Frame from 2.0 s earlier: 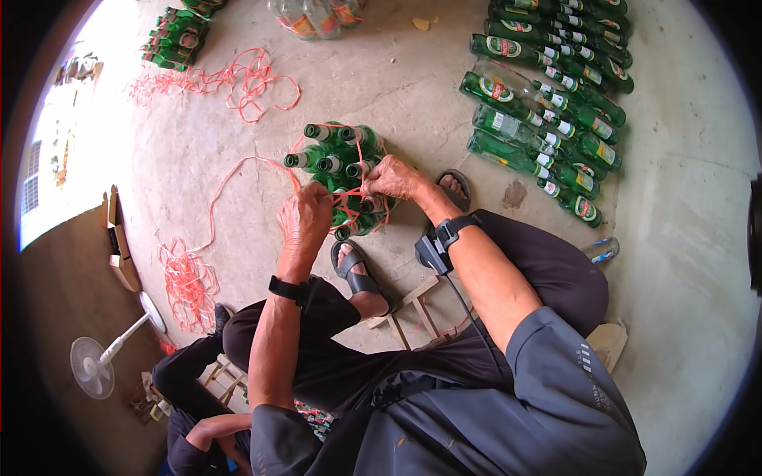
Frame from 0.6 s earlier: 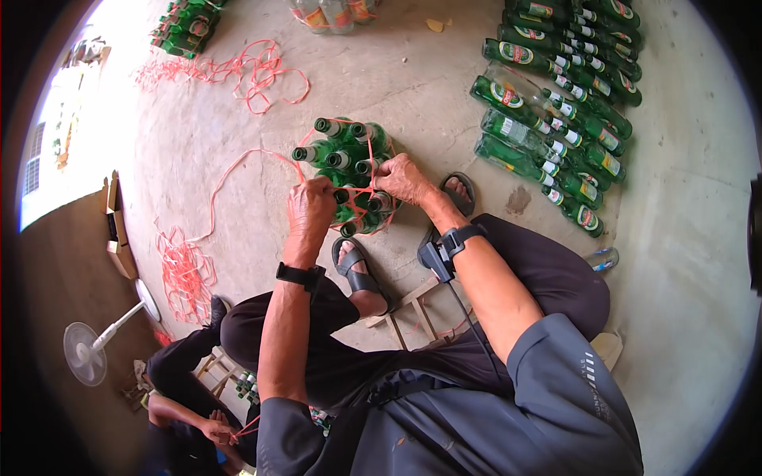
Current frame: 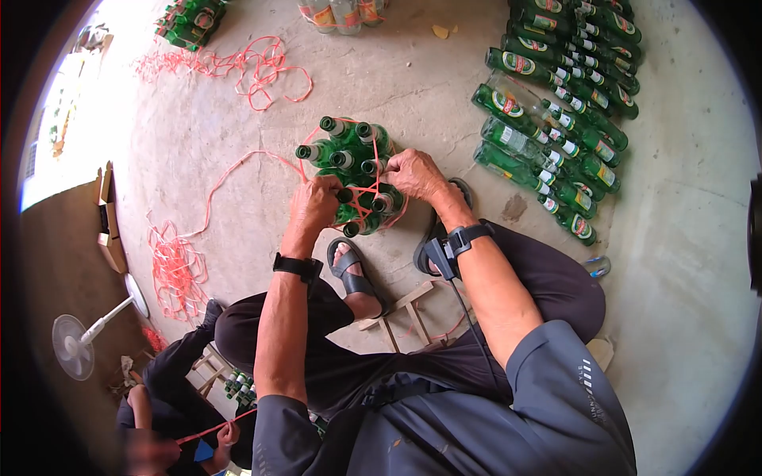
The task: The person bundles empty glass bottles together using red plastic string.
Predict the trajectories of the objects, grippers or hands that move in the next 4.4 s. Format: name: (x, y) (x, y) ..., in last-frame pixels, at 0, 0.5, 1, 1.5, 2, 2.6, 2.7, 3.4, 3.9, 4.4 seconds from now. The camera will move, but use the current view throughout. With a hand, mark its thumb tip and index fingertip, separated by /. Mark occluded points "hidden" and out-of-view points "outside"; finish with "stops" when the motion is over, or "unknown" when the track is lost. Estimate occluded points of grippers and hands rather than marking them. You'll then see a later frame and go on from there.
red plastic string: (362, 188) (366, 188) (370, 188) (374, 185) (363, 188) (365, 182) (365, 182) (369, 171) (375, 154) (375, 156)
left hand: (333, 192)/(340, 189) (335, 192)/(347, 187) (352, 188)/(349, 190) (352, 183)/(353, 183) (353, 187)/(354, 185) (355, 193)/(358, 183) (350, 191)/(354, 178) (362, 176)/(362, 174) stops
right hand: (381, 176)/(391, 176) (384, 172)/(395, 174) (395, 168)/(399, 173) (400, 170)/(405, 171) (363, 168)/(366, 165) (363, 156)/(358, 156) (360, 157)/(354, 157) (353, 153)/(348, 148) (382, 143)/(392, 142) (377, 147)/(379, 150)

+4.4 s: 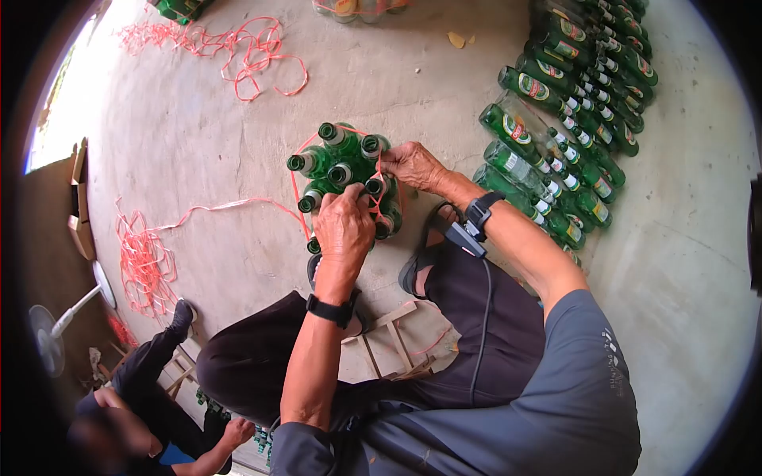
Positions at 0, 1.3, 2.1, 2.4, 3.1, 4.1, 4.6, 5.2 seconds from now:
red plastic string: (377, 176) (368, 180) (355, 190) (351, 193) (346, 185) (347, 178) stops
left hand: (365, 198)/(362, 192) (357, 184)/(358, 180) (345, 199)/(336, 202) (336, 205)/(327, 204) (317, 184)/(313, 184) (315, 166)/(316, 167) (311, 173)/(318, 174) (318, 166)/(319, 170)
right hand: (380, 165)/(380, 167) (375, 175)/(381, 169) (373, 179)/(372, 179) (372, 178)/(370, 180) (369, 175)/(369, 178) (364, 167)/(370, 176) (373, 172)/(378, 174) (375, 172)/(379, 171)

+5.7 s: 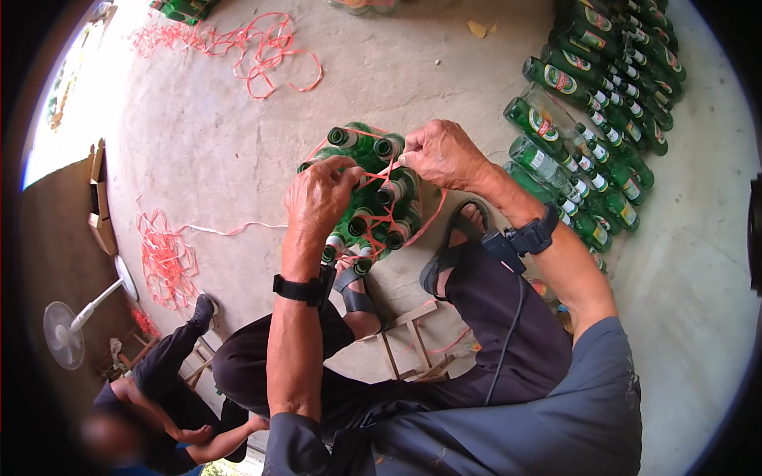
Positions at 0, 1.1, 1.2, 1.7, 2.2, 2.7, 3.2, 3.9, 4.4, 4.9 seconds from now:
red plastic string: (381, 176) (369, 153) (367, 150) (373, 153) (373, 151) (377, 159) (370, 150) (355, 153) (356, 161) (354, 169)
left hand: (358, 173)/(351, 169) (370, 162)/(370, 152) (366, 157)/(367, 151) (370, 161)/(369, 159) (363, 167)/(357, 139) (369, 155)/(374, 151) (363, 154)/(360, 161) (338, 152)/(347, 164) (343, 174)/(343, 182) (339, 196)/(336, 206)
right hand: (407, 158)/(414, 159) (364, 142)/(381, 131) (366, 138)/(380, 129) (364, 134)/(373, 127) (361, 133)/(370, 139) (364, 140)/(377, 146) (367, 139)/(385, 143) (354, 145)/(372, 149) stops

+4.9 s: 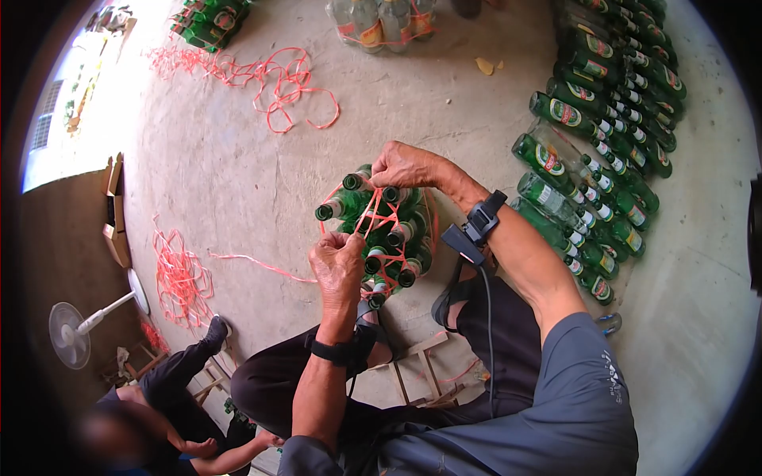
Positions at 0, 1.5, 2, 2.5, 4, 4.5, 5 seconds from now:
red plastic string: (370, 209) (378, 198) (379, 193) (373, 195) (332, 202) (344, 188) (353, 189)
left hand: (356, 235)/(353, 244) (361, 239)/(363, 213) (372, 233)/(362, 212) (373, 232)/(361, 211) (368, 243)/(355, 215) (369, 244)/(355, 214) (337, 222)/(324, 196)
right hand: (371, 186)/(384, 190) (369, 160)/(366, 157) (367, 154)/(363, 151) (357, 152)/(353, 152) (342, 187)/(342, 177) (336, 176)/(341, 167) (336, 187)/(346, 184)

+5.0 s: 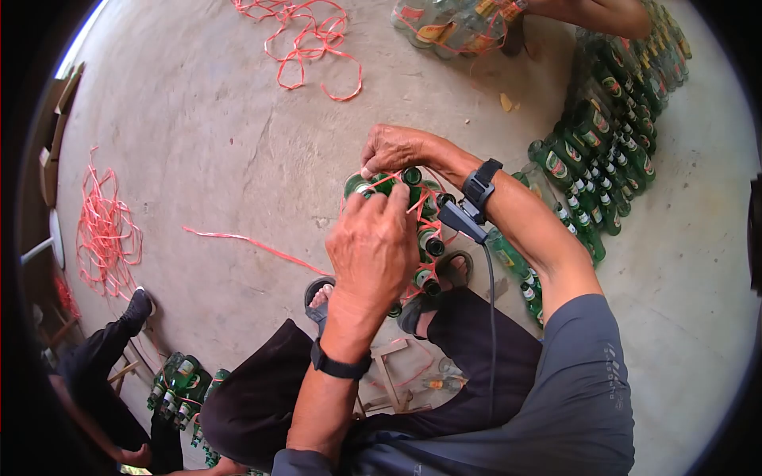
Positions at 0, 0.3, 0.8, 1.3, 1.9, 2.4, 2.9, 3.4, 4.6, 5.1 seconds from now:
red plastic string: (383, 181) (416, 205) (390, 179) (416, 201) (399, 182) (395, 185) (396, 182) (392, 181) (396, 182) (399, 187)
left hand: (407, 219)/(404, 186) (380, 176)/(388, 163) (389, 186)/(394, 164) (386, 184)/(384, 177) (398, 187)/(390, 192) (388, 182)/(392, 183) (392, 180)/(396, 178) (391, 169)/(393, 168) (383, 178)/(384, 175) (383, 159)/(383, 162)
right hand: (366, 173)/(373, 173) (357, 179)/(374, 172) (353, 175)/(362, 167) (348, 173)/(360, 160) (414, 186)/(424, 190) (399, 197)/(404, 196) (406, 197)/(404, 191) (409, 204)/(407, 204) (409, 217)/(410, 216) (413, 214)/(418, 211)

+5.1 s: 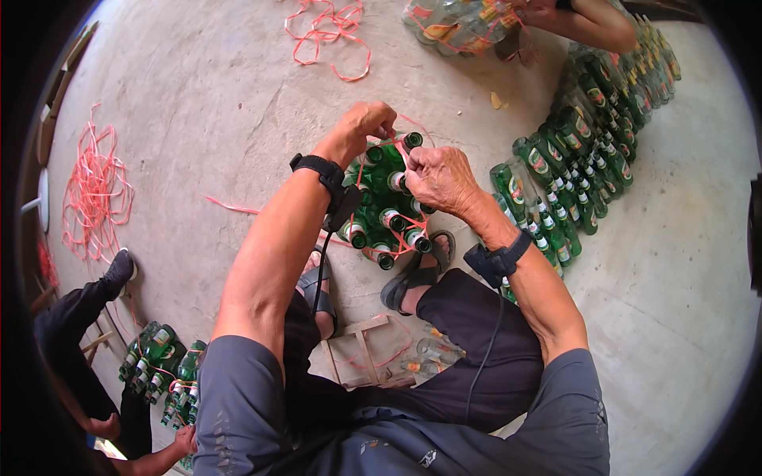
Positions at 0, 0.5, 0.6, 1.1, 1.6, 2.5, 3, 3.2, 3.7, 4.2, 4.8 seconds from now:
red plastic string: (401, 150) (397, 149) (397, 149) (405, 153) (405, 157) (404, 159) (402, 158) (401, 156) (399, 156) (398, 157) (381, 143)
left hand: (388, 127)/(388, 129) (378, 105)/(384, 114) (378, 103)/(384, 113) (386, 96)/(393, 110) (388, 104)/(392, 115) (396, 114)/(396, 126) (373, 105)/(377, 117) (365, 108)/(368, 113) (355, 110)/(360, 114) (354, 109)/(359, 114) (337, 112)/(344, 118)
right hand: (413, 171)/(417, 171) (414, 182)/(422, 180) (417, 183)/(425, 182) (414, 198)/(429, 188) (405, 193)/(416, 194) (420, 202)/(411, 195) (417, 194)/(415, 205) (416, 193)/(410, 199) (416, 191)/(405, 198) (403, 207)/(409, 196) (406, 185)/(404, 157)

